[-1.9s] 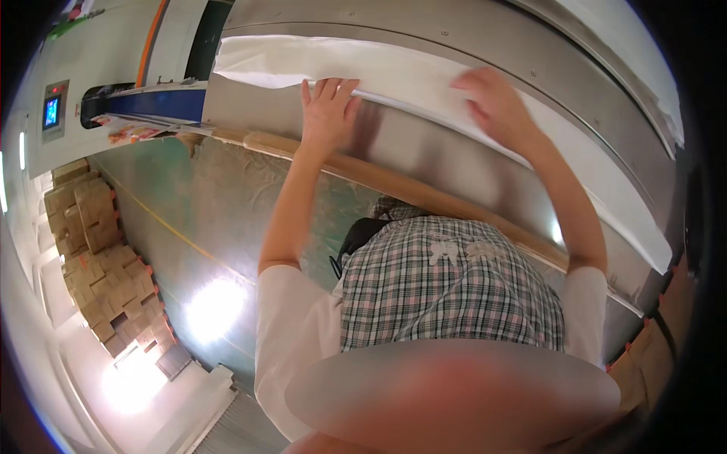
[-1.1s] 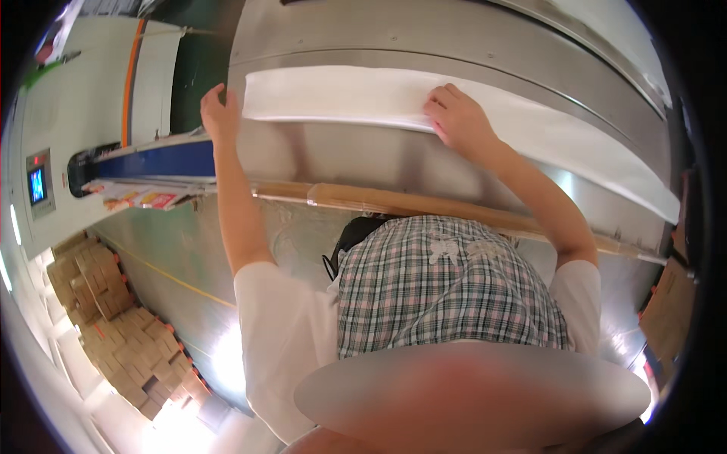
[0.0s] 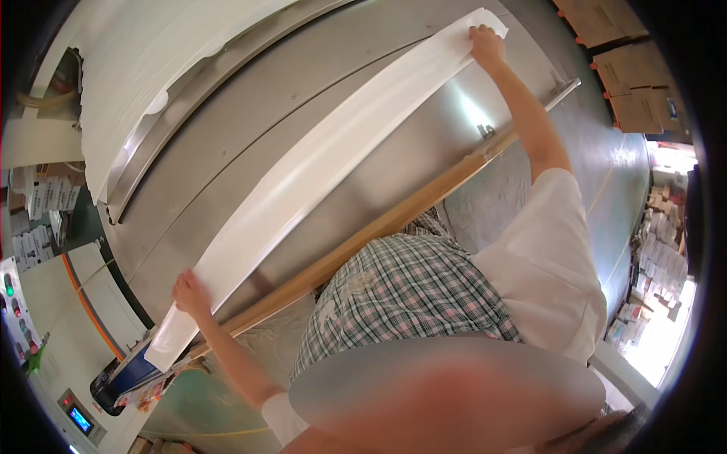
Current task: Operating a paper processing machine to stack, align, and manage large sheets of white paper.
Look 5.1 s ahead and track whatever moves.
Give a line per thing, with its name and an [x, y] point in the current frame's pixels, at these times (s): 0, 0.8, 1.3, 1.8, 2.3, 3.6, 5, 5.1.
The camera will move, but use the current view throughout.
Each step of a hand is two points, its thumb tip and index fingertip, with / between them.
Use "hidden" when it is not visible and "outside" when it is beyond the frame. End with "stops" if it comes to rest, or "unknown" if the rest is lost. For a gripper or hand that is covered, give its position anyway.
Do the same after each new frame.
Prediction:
long white paper bundle: [324, 161] [299, 187] [255, 245] [255, 198] hidden hidden [83, 371] [83, 371]
left hand: [187, 271]/[188, 274] [211, 260]/[207, 269] [215, 297]/[201, 298] [191, 294]/[187, 297] [192, 308]/[191, 309] [223, 293]/[219, 293] [100, 211]/[102, 205] [100, 211]/[102, 206]
right hand: [475, 44]/[471, 36] [460, 17]/[460, 21] [418, 103]/[405, 99] [292, 185]/[286, 181] [274, 191]/[274, 194] [283, 202]/[284, 189] [304, 217]/[297, 188] [305, 217]/[297, 188]

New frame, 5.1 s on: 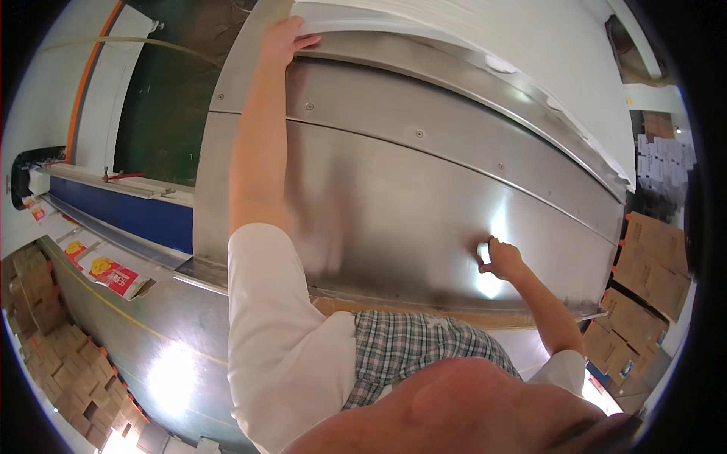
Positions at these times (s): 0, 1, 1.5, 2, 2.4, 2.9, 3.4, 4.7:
long white paper bundle: [488, 40] [483, 47] [480, 56] [467, 42] [469, 42] [473, 46] [468, 48] [533, 92]
left hand: [298, 15]/[303, 13] [282, 18]/[293, 10] [283, 18]/[293, 15] outside outside outside [412, 50]/[408, 5] [296, 44]/[307, 7]
right hand: [481, 272]/[494, 249] [560, 110]/[553, 110] [566, 128]/[562, 129] [533, 152]/[532, 155] [533, 153]/[533, 156] [532, 153]/[532, 157] [489, 66]/[489, 61] [612, 164]/[611, 135]

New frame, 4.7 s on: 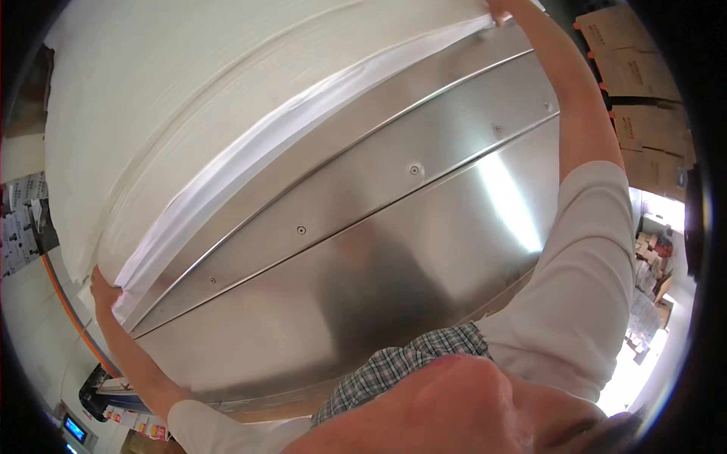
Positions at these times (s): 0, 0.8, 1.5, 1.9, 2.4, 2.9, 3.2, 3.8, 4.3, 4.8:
long white paper bundle: [261, 102] [295, 136] [382, 333] [372, 322] [346, 305] [302, 298] [271, 312] [274, 326] [281, 303] [283, 282]
left hand: [116, 290]/[96, 262] [91, 326]/[67, 319] [207, 398]/[189, 390] [184, 393]/[178, 367] [190, 377]/[185, 366] [333, 371]/[329, 364] [209, 374]/[197, 369] [145, 373]/[141, 369] [156, 364]/[159, 364] [168, 341]/[165, 335]
right hand: [501, 30]/outside [584, 46]/[583, 16] [574, 215]/[574, 198] [586, 183]/[566, 156] [564, 153]/[553, 138] [358, 325]/[327, 333] [332, 358]/[317, 363] [305, 369]/[293, 373] [335, 325]/[323, 320] [368, 284]/[361, 283]

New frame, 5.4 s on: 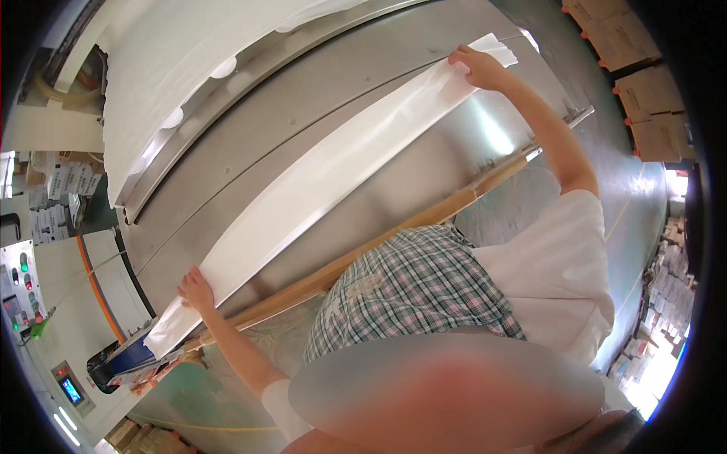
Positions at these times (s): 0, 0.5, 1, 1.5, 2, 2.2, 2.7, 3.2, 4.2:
long white paper bundle: [329, 173] [335, 161] [337, 158] [295, 203] [229, 271] [217, 284] [196, 285] [195, 291] [211, 297]
left hand: [195, 267]/[191, 271] [198, 265]/[194, 269] [200, 264]/[195, 268] [202, 261]/[200, 264] [301, 215]/[296, 200] [323, 216]/[318, 190] [301, 199]/[311, 175] [311, 209]/[322, 185] [298, 233]/[291, 221]
right hand: [471, 73]/[457, 62] [502, 56]/[502, 53] [511, 41]/[511, 41] [435, 33]/[434, 33] [372, 165]/[361, 149] [348, 192]/[340, 177] [343, 196]/[342, 195] [341, 205]/[337, 205] [406, 128]/[412, 120]

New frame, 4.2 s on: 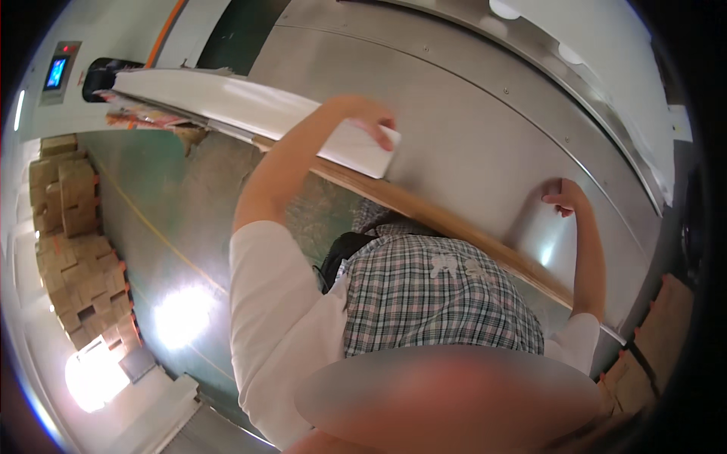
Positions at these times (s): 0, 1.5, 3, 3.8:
long white paper bundle: [250, 108] [169, 6] [169, 6] hidden
long white paper bundle: hidden outside [514, 10] [564, 53]
left hand: [388, 151]/[390, 134] outside [472, 7]/outside [444, 18]/outside
right hand: [547, 198]/[555, 198] [568, 245]/[581, 236] [563, 240]/[576, 231] [548, 33]/[558, 38]

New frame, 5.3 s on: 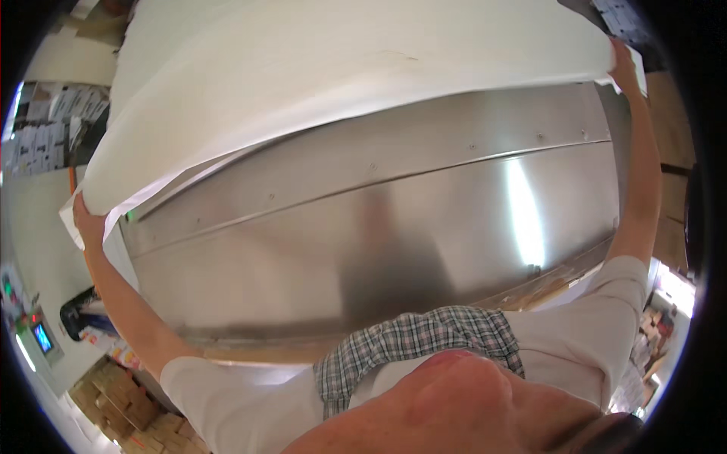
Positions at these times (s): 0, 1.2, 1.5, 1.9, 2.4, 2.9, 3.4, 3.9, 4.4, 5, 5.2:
long white paper bundle: [341, 79] [322, 120] [321, 92] [299, 50] [261, 87] [167, 121] [132, 156] [141, 145] [184, 124] [266, 99] [297, 74]
left hand: [102, 202]/[83, 188] [127, 240]/[128, 211] [130, 185]/[141, 175] [318, 106]/[317, 75] [221, 146]/[212, 128] [111, 214]/[106, 212] [144, 214]/[131, 196] [115, 212]/[110, 204] [117, 162]/[123, 166] [101, 229]/[105, 238] [127, 198]/[128, 199]
right hand: [612, 63]/[610, 36] [604, 78]/[587, 58] [590, 54]/[577, 52] outside [404, 50]/[397, 42] [204, 106]/[202, 92] [111, 184]/[128, 169] [122, 206]/[116, 208] [130, 213]/[121, 212] [414, 31]/[401, 12] [516, 9]/outside

